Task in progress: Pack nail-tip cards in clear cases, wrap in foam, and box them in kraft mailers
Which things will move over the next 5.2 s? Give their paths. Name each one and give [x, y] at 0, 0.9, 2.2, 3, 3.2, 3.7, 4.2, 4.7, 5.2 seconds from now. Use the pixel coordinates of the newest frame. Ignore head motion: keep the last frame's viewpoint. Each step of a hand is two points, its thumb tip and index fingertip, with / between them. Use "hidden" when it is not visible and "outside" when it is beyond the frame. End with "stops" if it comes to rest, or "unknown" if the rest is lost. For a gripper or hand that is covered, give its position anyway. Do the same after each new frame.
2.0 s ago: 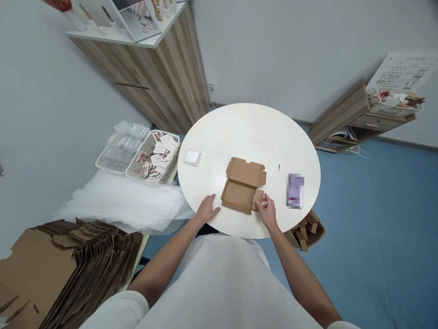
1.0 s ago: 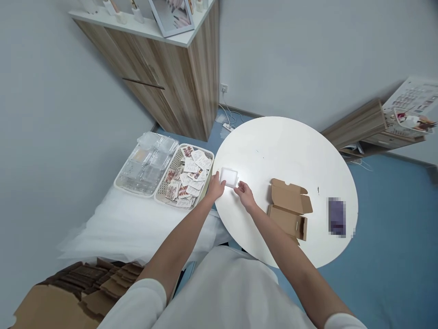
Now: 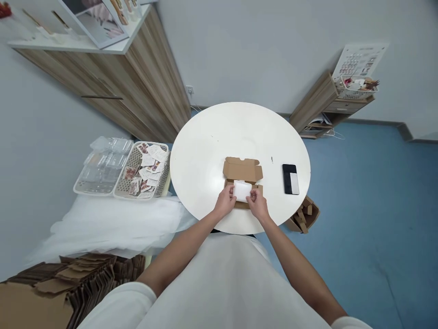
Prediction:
kraft cardboard mailer box: [242, 181] [241, 184] [238, 185] [238, 184] [239, 181] [241, 185] [241, 195] [240, 197] [237, 200]
left hand: [235, 198]/[235, 188] [236, 200]/[235, 189] [233, 209]/[226, 187] [222, 169]/[224, 173] [224, 169]/[228, 174] [226, 177]/[231, 177] [221, 183]/[230, 188] [228, 197]/[222, 186] [229, 216]/[219, 191]
right hand: [247, 197]/[248, 194] [281, 183]/[287, 179] [252, 199]/[253, 194] [254, 188]/[253, 178] [254, 187]/[253, 175] [255, 192]/[253, 180] [257, 199]/[256, 184] [262, 200]/[256, 192] [251, 216]/[254, 194]

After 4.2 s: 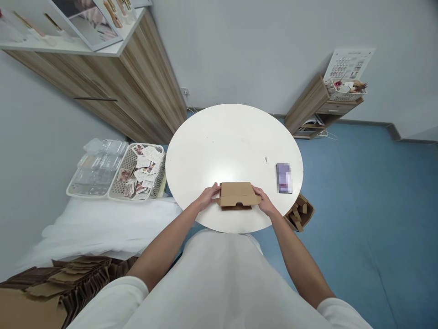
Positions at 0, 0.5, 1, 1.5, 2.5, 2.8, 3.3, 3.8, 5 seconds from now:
left hand: [216, 184]/[225, 188] [224, 197]/[218, 187] [224, 216]/[215, 192] [220, 208]/[218, 190] [224, 191]/[221, 185] [224, 191]/[221, 183] [224, 191]/[221, 185] [222, 193]/[221, 186] [220, 195]/[218, 183]
right hand: [252, 198]/[251, 185] [257, 200]/[251, 192] [246, 216]/[249, 194] [246, 214]/[245, 195] [248, 190]/[247, 187] [250, 189]/[248, 186] [250, 190]/[247, 189] [250, 192]/[248, 187] [241, 191]/[234, 185]

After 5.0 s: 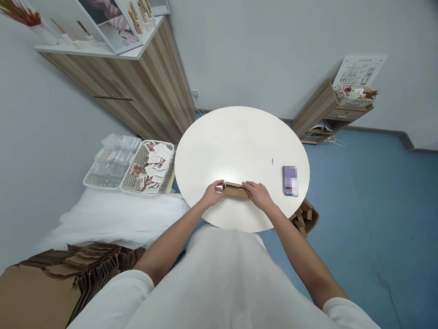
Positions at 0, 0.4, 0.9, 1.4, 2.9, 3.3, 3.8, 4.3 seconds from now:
left hand: [226, 193]/[224, 182] [225, 192]/[227, 183] [226, 190]/[230, 184] [224, 190]/[231, 184] [231, 196]/[225, 174] [232, 196]/[235, 181] [231, 188]/[229, 184] [229, 190]/[227, 189]
right hand: [248, 190]/[241, 184] [242, 192]/[232, 182] [235, 191]/[223, 184] [234, 191]/[224, 185] [237, 193]/[227, 190] [242, 194]/[240, 182] [261, 193]/[259, 189] [259, 195]/[258, 190]

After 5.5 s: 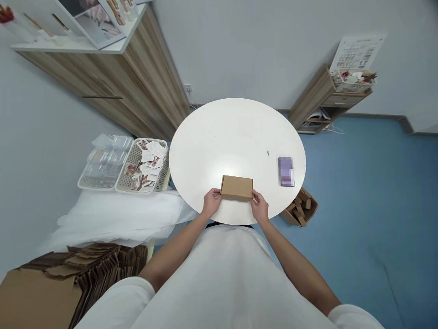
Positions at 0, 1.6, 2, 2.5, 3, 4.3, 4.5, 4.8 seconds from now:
kraft cardboard mailer box: [237, 187] [338, 208] hidden hidden hidden hidden hidden hidden
left hand: [222, 196]/[222, 192] [329, 208]/[317, 201] [273, 200]/[267, 195] [187, 215]/[187, 208] [166, 222]/[164, 217] [148, 163]/[149, 160] [147, 163]/[148, 160] [140, 167]/[142, 165]
right hand: [252, 200]/[252, 190] [339, 228]/[340, 226] [313, 215]/[309, 210] [204, 212]/[203, 210] [173, 201]/[174, 201] [150, 171]/[148, 162] [150, 172]/[148, 164] [147, 177]/[145, 171]

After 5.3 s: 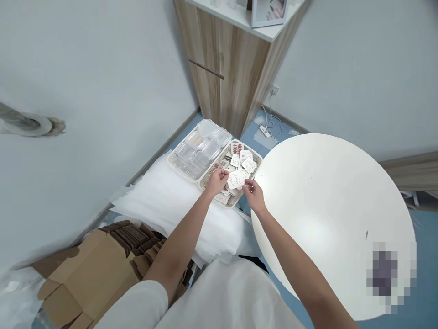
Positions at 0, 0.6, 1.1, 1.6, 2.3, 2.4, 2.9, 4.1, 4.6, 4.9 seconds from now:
white nail-tip card: [236, 180] [297, 240] [336, 274] [333, 270] [343, 275] [343, 276] [336, 278] [271, 215] [262, 207] [264, 205]
left hand: [229, 177]/[229, 175] [295, 231]/[287, 218] [331, 264]/[323, 252] [326, 260]/[320, 251] [344, 277]/[336, 279] [340, 273]/[332, 274] [339, 275]/[332, 265] [264, 224]/[268, 207] [258, 216]/[260, 202] [254, 220]/[260, 210]
right hand: [244, 186]/[245, 181] [309, 253]/[303, 248] [350, 291]/[344, 275] [349, 292]/[346, 272] [336, 292]/[338, 282] [346, 295]/[357, 283] [341, 299]/[350, 273] [274, 227]/[279, 211] [266, 217]/[270, 202] [260, 226]/[262, 213]

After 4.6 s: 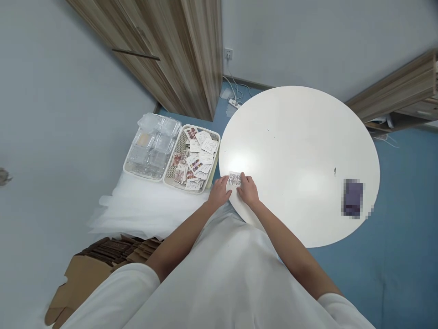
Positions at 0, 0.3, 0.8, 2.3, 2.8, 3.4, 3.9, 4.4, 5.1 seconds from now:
clear plastic case: hidden hidden hidden hidden hidden hidden hidden [146, 124] [154, 160]
left hand: [231, 190]/[231, 177] [228, 194]/[232, 184] [229, 190]/[233, 179] [238, 236]/[235, 223] [206, 268]/[201, 245] [161, 243]/[158, 220] [141, 157]/[137, 148] [142, 135]/[139, 123] [146, 171]/[141, 162]
right hand: [240, 188]/[242, 173] [236, 198]/[236, 186] [237, 192]/[237, 181] [265, 232]/[258, 221] [236, 235]/[228, 226] [188, 211]/[183, 203] [169, 141]/[168, 131] [154, 134]/[153, 116] [167, 162]/[170, 148]

